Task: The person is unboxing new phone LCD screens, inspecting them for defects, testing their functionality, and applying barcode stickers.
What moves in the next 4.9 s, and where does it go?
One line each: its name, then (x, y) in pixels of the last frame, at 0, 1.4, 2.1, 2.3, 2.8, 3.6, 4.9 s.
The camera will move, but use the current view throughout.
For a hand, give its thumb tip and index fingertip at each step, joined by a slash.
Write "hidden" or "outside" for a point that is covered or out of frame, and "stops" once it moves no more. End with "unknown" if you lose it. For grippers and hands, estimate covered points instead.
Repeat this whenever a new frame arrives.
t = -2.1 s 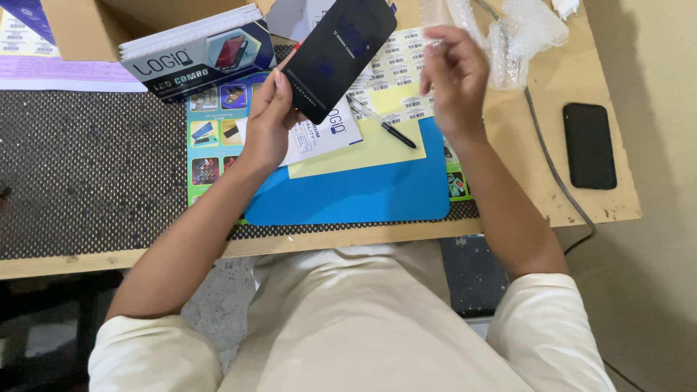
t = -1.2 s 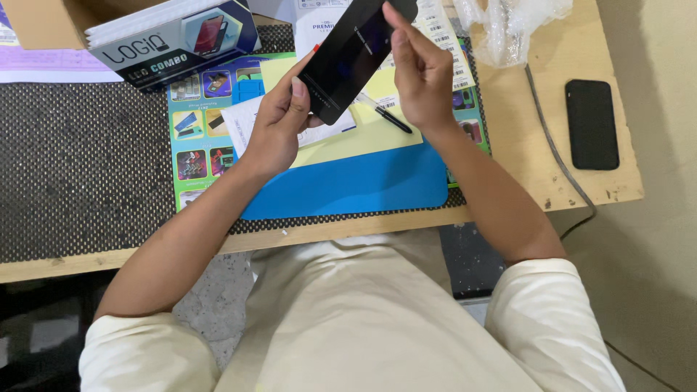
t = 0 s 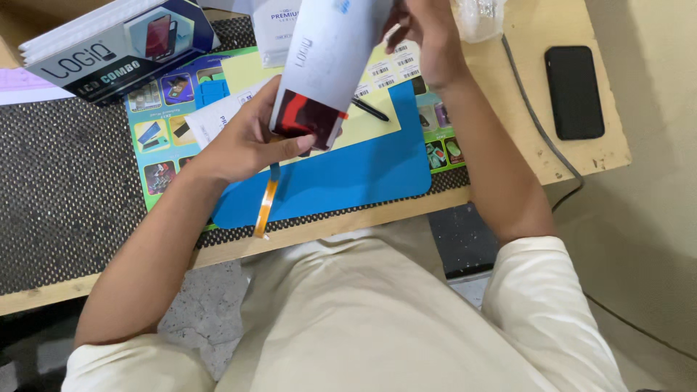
phone LCD screen with orange flex cable: (330, 65) (277, 36) (295, 41) (314, 46) (315, 48) (310, 134) (307, 149)
small white barcode sticker: hidden (384, 41) (360, 2) (331, 55) (321, 55) (311, 134) (302, 141)
left hand: (312, 147)/(318, 85) (294, 98)/(270, 55) (303, 109)/(287, 61) (314, 116)/(299, 62) (320, 120)/(305, 75) (273, 76)/(250, 46) (297, 133)/(275, 107)
right hand: (412, 1)/(380, 9) (369, 47)/(379, 46) (368, 12)/(367, 10) (338, 57)/(342, 57) (336, 49)/(352, 6) (317, 117)/(302, 91) (303, 118)/(323, 123)

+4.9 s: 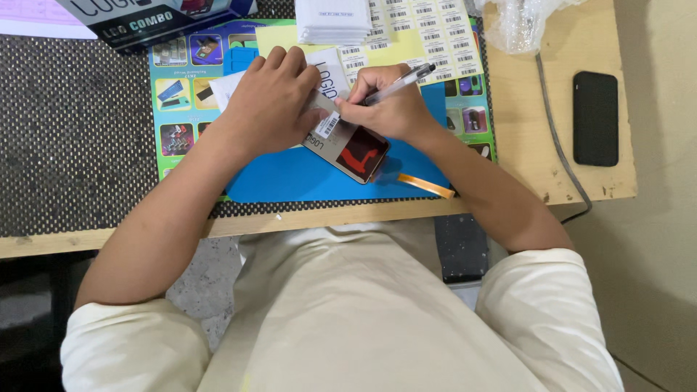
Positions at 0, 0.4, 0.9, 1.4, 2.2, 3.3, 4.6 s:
phone LCD screen with orange flex cable: (332, 133) (334, 133) (332, 132) (332, 133) (330, 128) (426, 8) hidden
white LOGiQ sleeve: (300, 85) (300, 85) (300, 85) (300, 85) (300, 85) (347, 90) hidden
black and clear pen: (392, 87) (388, 89) (390, 88) (389, 87) (398, 61) (408, 107) (408, 107)
small white barcode sticker: (328, 124) (328, 124) (327, 124) (328, 124) (325, 124) (436, 1) hidden
left hand: (324, 115)/(307, 85) (326, 115)/(308, 84) (326, 116)/(307, 85) (326, 115)/(306, 84) (316, 162)/(307, 87) (343, 120)/(322, 35) outside
right hand: (336, 101)/(356, 109) (335, 99)/(354, 110) (338, 97)/(355, 108) (339, 95)/(356, 107) (378, 95)/(390, 87) (467, 5)/outside (365, 42)/outside

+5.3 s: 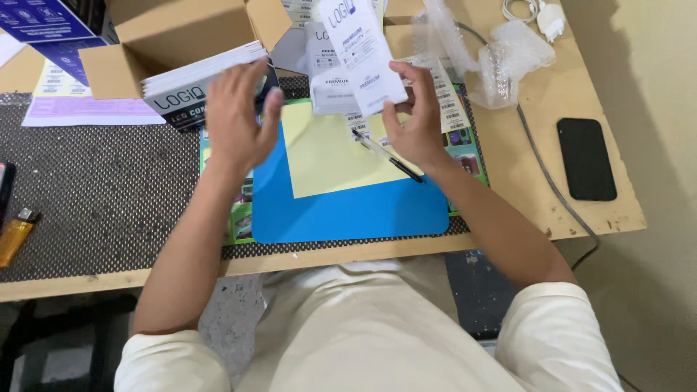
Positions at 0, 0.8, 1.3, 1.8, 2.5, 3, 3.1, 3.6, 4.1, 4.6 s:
second phone LCD screen with orange flex cable: hidden hidden (404, 74) (378, 139) (359, 92) (363, 98) (363, 100) (358, 103) (383, 93) (411, 68)
second white LOGiQ sleeve: (359, 49) (293, 130) (302, 134) (284, 152) stops
left hand: (279, 93)/(269, 62) (309, 124)/(337, 94) (347, 174)/(316, 101) (353, 162)/(365, 158) (350, 157)/(358, 143) (341, 152)/(358, 162) (341, 153)/(357, 165) (353, 157)/(345, 160) (349, 149)/(360, 139) (366, 177)/(368, 176)
right hand: (386, 103)/(392, 69) (360, 139)/(353, 134) (466, 52)/(442, 53) (402, 91)/(415, 121) (374, 141)/(373, 132) (382, 136)/(376, 126) (383, 137)/(379, 127) (372, 142)/(365, 133) (397, 118)/(393, 101) (424, 86)/(423, 75)

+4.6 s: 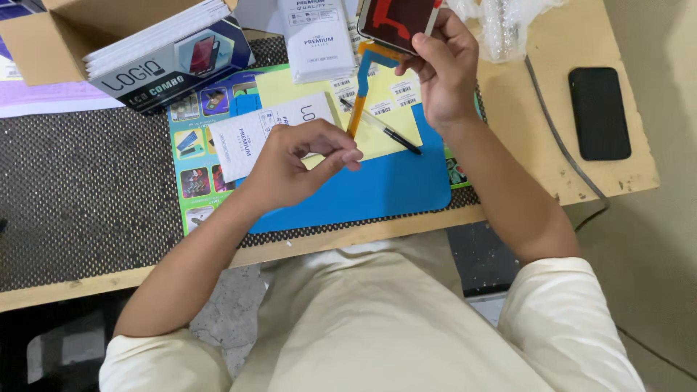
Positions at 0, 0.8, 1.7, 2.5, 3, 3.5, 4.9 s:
second phone LCD screen with orange flex cable: (401, 16) (327, 62) (314, 77) (341, 67) (274, 35) (329, 54) (341, 105)
clear LOGiQ protective film: hidden hidden hidden (341, 67) (326, 67) (346, 128) (351, 86)
left hand: (354, 156)/(357, 154) (328, 145)/(315, 134) (231, 116)/(225, 109) (328, 121)/(318, 84) (270, 82)/(230, 31) (290, 127)/(275, 60) (297, 108)/(312, 95)
right hand: (417, 39)/(415, 25) (351, 125)/(347, 112) (357, 100)/(385, 57) (401, 26)/(409, 36) (379, 96)/(388, 93) (453, 101)/(444, 95) (408, 25)/(401, 26)

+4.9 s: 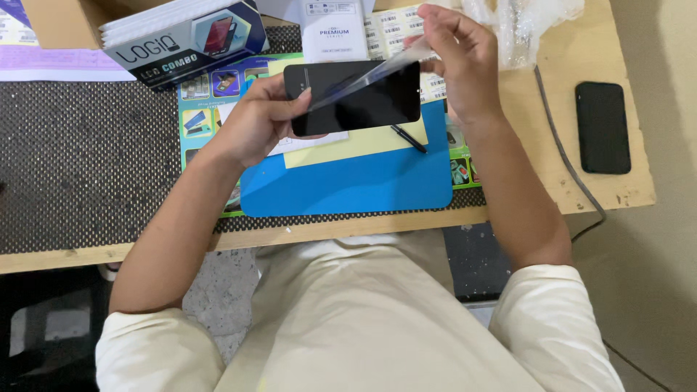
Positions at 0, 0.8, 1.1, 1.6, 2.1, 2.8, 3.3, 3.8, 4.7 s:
second phone LCD screen with orange flex cable: (353, 97) (353, 86) (346, 68) (298, 46) (328, 56) (341, 56) (352, 62) (363, 65) (289, 41)
clear LOGiQ protective film: (365, 78) (357, 83) (363, 63) (360, 66) (366, 54) (341, 56) (352, 62) (363, 65) hidden
left hand: (309, 96)/(325, 85) (289, 68)/(318, 75) (294, 69)/(305, 88) (299, 84)/(285, 45) (319, 94)/(297, 28) (316, 86)/(302, 38) (317, 89)/(308, 42) (313, 91)/(312, 43) (297, 74)/(278, 36)
right hand: (426, 23)/(419, 24) (431, 66)/(431, 72) (440, 39)/(444, 51) unknown

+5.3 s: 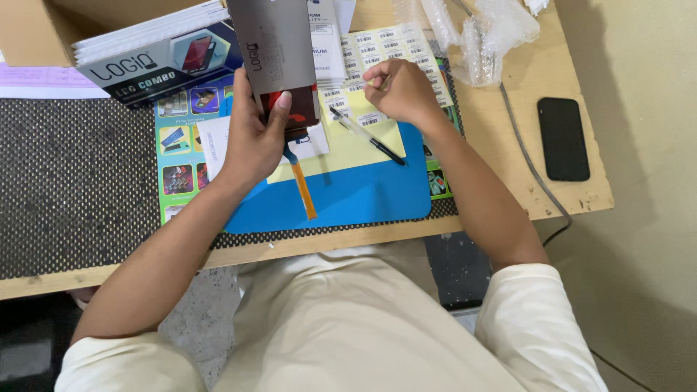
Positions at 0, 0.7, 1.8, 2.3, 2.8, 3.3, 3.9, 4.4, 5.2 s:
second phone LCD screen with orange flex cable: (276, 52) (289, 66) (329, 82) (330, 91) (318, 123) (313, 152) stops
black and clear pen: (368, 136) (368, 136) (368, 136) (368, 136) (368, 136) (368, 136) (375, 107) (363, 121) (361, 119)
second small white barcode sticker: (380, 82) (377, 84) (334, 94) (335, 98) (326, 123) (309, 148) stops
left hand: (285, 94)/(271, 63) (292, 101)/(280, 70) (326, 126)/(317, 100) (324, 124)/(318, 116) (282, 91)/(302, 92) (282, 130)/(267, 110) (322, 142)/(289, 122) (304, 133)/(293, 120) (308, 134)/(291, 118)
right hand: (367, 90)/(365, 81) (371, 92)/(366, 83) (340, 97)/(348, 95) (347, 93)/(342, 88) (334, 106)/(344, 125) (362, 140)/(369, 111) (354, 107)/(337, 91) (318, 125)/(335, 133) (321, 122)/(337, 133)

